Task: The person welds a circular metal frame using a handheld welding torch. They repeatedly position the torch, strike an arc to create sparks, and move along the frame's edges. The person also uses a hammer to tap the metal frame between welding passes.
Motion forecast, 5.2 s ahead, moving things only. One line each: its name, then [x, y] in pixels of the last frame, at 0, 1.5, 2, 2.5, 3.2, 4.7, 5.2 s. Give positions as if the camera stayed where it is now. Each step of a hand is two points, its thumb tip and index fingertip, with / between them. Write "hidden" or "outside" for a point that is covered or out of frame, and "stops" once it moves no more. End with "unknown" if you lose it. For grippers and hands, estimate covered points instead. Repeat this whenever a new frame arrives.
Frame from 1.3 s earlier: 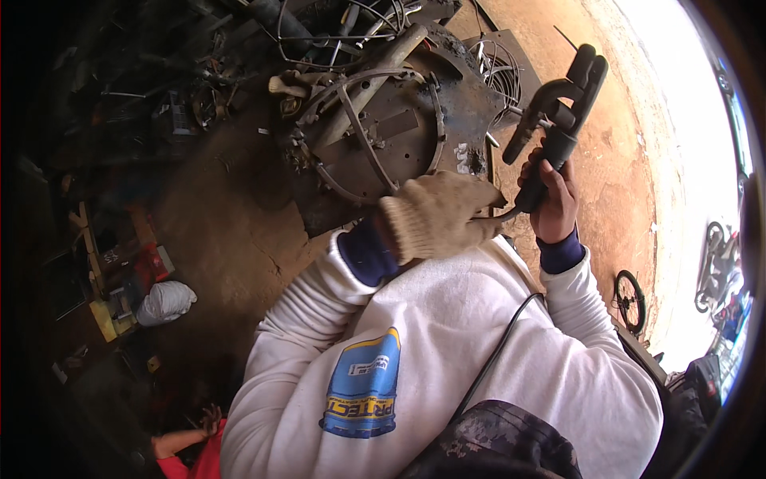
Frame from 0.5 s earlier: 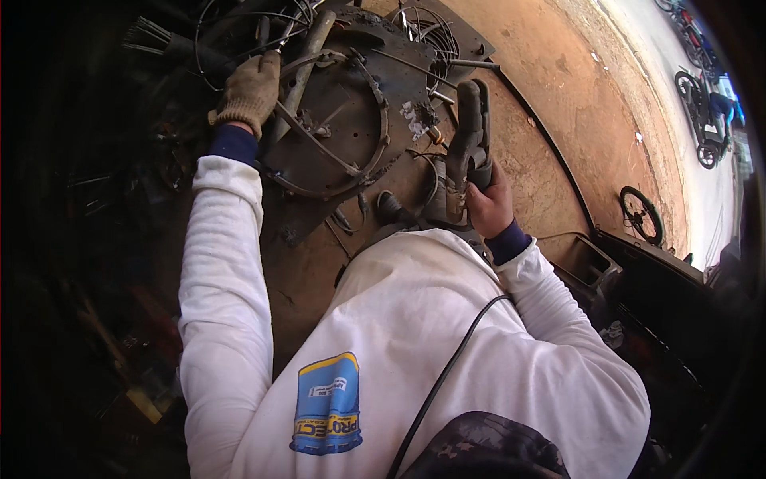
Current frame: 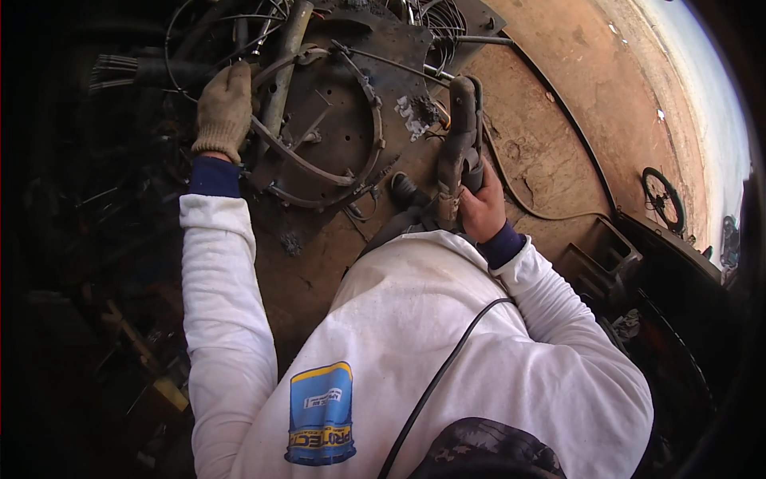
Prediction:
black welding electrode holder with rod: [463, 141] [455, 144] [453, 144] [454, 144] [448, 143] [496, 137] [491, 131]
left hand: [242, 64]/[251, 74] [240, 68]/[247, 73] [240, 69]/[248, 74] [242, 64]/[252, 71] [242, 68]/[253, 75] [251, 60]/[249, 68] [261, 58]/[257, 72]
right hand: [452, 185]/[454, 160] [444, 186]/[445, 161] [441, 186]/[442, 163] [442, 187]/[442, 163] [438, 183]/[438, 160] [473, 173]/[476, 146] [472, 175]/[474, 144]

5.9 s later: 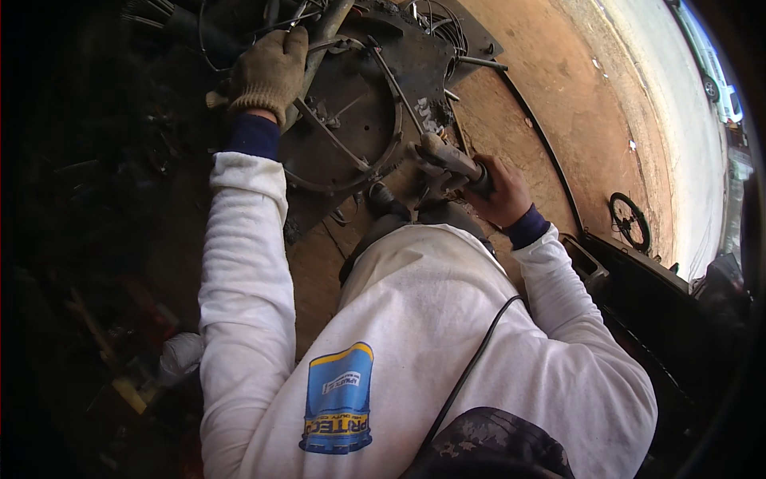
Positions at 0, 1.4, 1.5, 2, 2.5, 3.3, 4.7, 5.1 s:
black welding electrode holder with rod: [454, 162] [430, 152] [430, 152] [430, 152] [430, 156] [431, 148] [432, 147] [434, 154]
right hand: [466, 189]/[473, 157] [459, 175]/[461, 147] [458, 175]/[461, 146] [456, 169]/[460, 146] [462, 173]/[462, 150] [462, 160]/[463, 142] [458, 165]/[463, 140] [464, 159]/[465, 142]

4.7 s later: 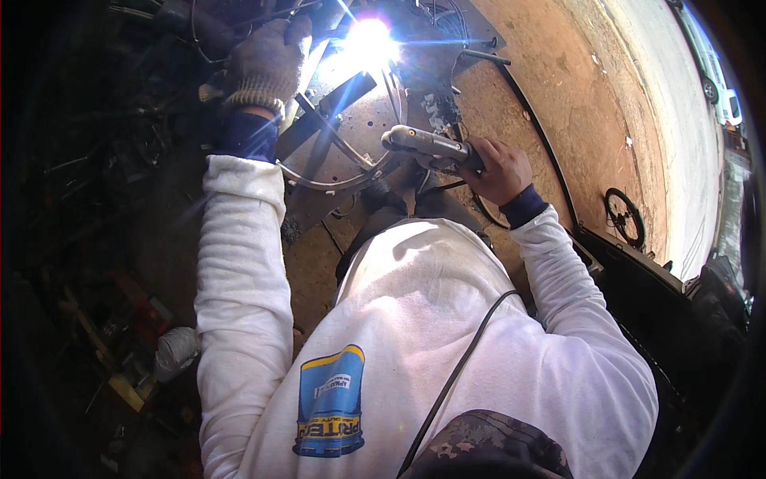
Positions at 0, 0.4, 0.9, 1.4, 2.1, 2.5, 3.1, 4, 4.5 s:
black welding electrode holder with rod: [434, 147] [437, 154] [435, 158] [435, 152] [436, 150] [466, 168] [522, 148] [584, 26] hidden
left hand: [303, 22]/[292, 30] [305, 28]/[291, 27] [319, 32]/[304, 15] [306, 22]/[294, 33] [308, 32]/[294, 36] [316, 26]/[299, 32] [303, 24]/[288, 40] [283, 42]/[268, 61] [279, 46]/[264, 52]
right hand: [461, 167]/[466, 141] [467, 160]/[469, 144] [469, 170]/[467, 149] [463, 170]/[468, 147] [466, 168]/[469, 142] [482, 184]/[492, 162] [512, 169]/[529, 154] [587, 46]/[574, 39] unknown

